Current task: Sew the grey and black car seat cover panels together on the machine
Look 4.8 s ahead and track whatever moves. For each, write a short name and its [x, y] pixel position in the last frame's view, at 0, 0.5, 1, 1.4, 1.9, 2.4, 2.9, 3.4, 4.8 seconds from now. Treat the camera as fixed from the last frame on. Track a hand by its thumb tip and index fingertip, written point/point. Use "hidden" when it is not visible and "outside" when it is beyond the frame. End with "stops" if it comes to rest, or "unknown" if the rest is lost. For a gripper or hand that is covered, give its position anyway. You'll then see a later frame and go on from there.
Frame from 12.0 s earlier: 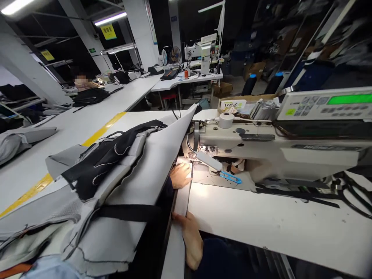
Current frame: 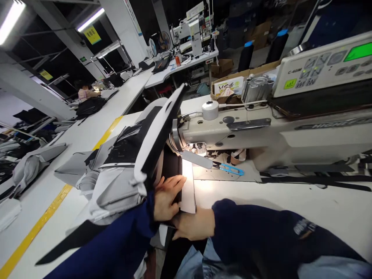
grey and black car seat cover: [128, 159] [135, 159] [136, 160] [141, 151] [141, 146] [144, 144] [144, 141] [143, 144] [139, 147]
narrow grey-backed black fabric panel: [187, 186] [186, 185] [188, 179] [187, 171] [185, 164] [186, 167] [186, 163] [187, 163] hidden
left hand: [173, 204]/[187, 180] [180, 203]/[189, 191] [188, 200]/[193, 189] [190, 186]/[192, 176] [186, 175]/[193, 174] [187, 180]/[191, 180] [188, 173]/[193, 173] [186, 170]/[191, 172] unknown
right hand: [175, 229]/[177, 222] [187, 227]/[185, 226] unknown

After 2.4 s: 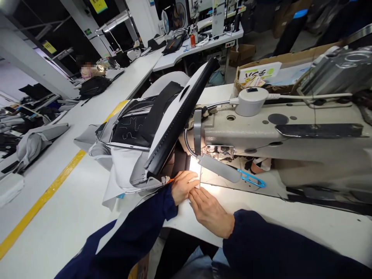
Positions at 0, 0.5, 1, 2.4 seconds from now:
left hand: [196, 184]/[200, 183] [195, 174]/[201, 174] [195, 170]/[199, 173] unknown
right hand: [193, 202]/[188, 193] [198, 188]/[191, 182] [200, 186]/[194, 182] [199, 177]/[195, 178]

